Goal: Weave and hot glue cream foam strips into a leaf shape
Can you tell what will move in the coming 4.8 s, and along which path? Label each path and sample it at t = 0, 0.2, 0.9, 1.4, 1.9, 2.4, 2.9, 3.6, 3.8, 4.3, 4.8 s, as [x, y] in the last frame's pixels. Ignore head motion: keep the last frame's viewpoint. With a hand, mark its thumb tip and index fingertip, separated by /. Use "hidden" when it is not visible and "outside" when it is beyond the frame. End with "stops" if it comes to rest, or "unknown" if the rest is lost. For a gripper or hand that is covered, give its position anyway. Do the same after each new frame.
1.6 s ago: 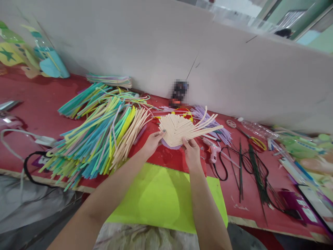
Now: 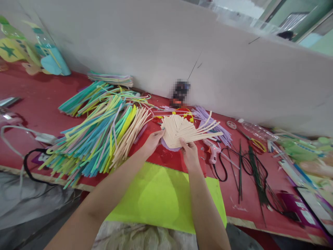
cream woven leaf: [178, 131] [178, 130] [176, 132] [173, 129] [170, 128] [167, 130] [169, 136] stops
left hand: [167, 130]/[168, 134] [167, 130]/[167, 134] [169, 134]/[169, 133] [167, 131]/[166, 130] [165, 130]/[165, 130] [161, 129]/[159, 126] [161, 135]/[160, 128] [160, 135]/[158, 124] [169, 143]/[168, 130] [163, 133]/[164, 127] [146, 123]/[149, 120]

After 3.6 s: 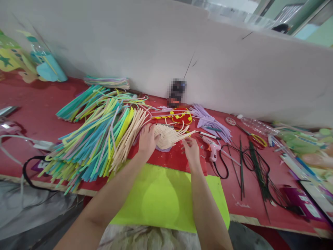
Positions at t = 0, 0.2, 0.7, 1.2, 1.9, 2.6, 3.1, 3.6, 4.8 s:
left hand: [158, 136]/[156, 125] [168, 143]/[167, 131] [161, 134]/[163, 128] [144, 125]/[147, 122] [146, 125]/[150, 121] [150, 126]/[152, 122] [135, 128]/[139, 123] [132, 123]/[137, 118] [152, 129]/[149, 125]
right hand: [182, 140]/[185, 138] [181, 141]/[183, 139] [181, 141]/[184, 139] [182, 140]/[184, 139] [186, 139]/[187, 138] [182, 143]/[181, 141] [179, 144]/[177, 142] [179, 144]/[177, 143] [188, 136]/[185, 139]

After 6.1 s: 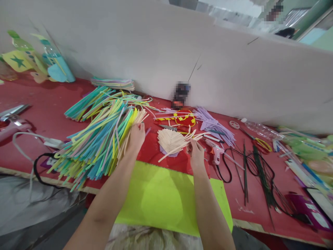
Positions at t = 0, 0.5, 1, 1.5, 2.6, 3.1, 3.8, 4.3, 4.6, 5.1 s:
long cream strip: [184, 144] [184, 145] [184, 145] [184, 145] [184, 145] [184, 145] [194, 138] [201, 142] [199, 146] [189, 155]
left hand: [142, 124]/[145, 128] [150, 128]/[150, 132] [150, 129]/[149, 132] unknown
right hand: [191, 138]/[187, 142] [191, 138]/[187, 142] [191, 138]/[187, 142] [192, 138]/[187, 142] [191, 138]/[187, 142] [192, 139]/[187, 142] [194, 138]/[190, 139] [185, 139]/[181, 140] [189, 139]/[184, 141] [177, 144]/[176, 143]

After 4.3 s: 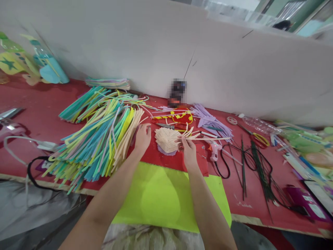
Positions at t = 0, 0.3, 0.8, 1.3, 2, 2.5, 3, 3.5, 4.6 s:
long cream strip: [198, 139] [195, 143] [186, 153] [188, 153] [205, 141] [207, 142] [194, 142] [187, 140] [192, 139]
left hand: [149, 129]/[151, 126] [146, 128]/[149, 126] [146, 129]/[148, 126] [146, 129]/[149, 126] [147, 130]/[150, 128] [146, 131]/[151, 128] [170, 137]/[171, 133] [171, 136]/[168, 137] [173, 140]/[168, 139]
right hand: [182, 136]/[178, 138] [185, 137]/[181, 138] [174, 143]/[173, 141] [174, 142]/[172, 141] [186, 136]/[181, 137] [187, 136]/[182, 136] [186, 136]/[181, 136] [181, 138]/[179, 139] [180, 139]/[179, 141]

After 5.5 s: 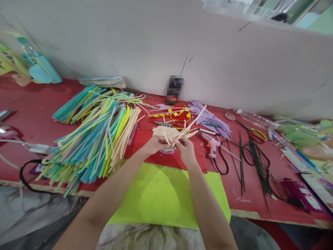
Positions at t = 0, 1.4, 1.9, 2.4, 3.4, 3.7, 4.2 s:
long cream strip: [187, 130] [190, 128] [193, 127] [197, 132] [190, 134] stops
left hand: [173, 148]/[171, 146] [163, 132]/[163, 139] [146, 131]/[145, 136] [155, 135]/[155, 140] [166, 166]/[169, 151] [165, 167]/[168, 152] [164, 159]/[169, 150]
right hand: [173, 140]/[174, 142] [178, 137]/[179, 140] [180, 135]/[180, 139] [186, 139]/[184, 143] [174, 143]/[173, 149] [174, 143]/[175, 148] [175, 143]/[176, 149]

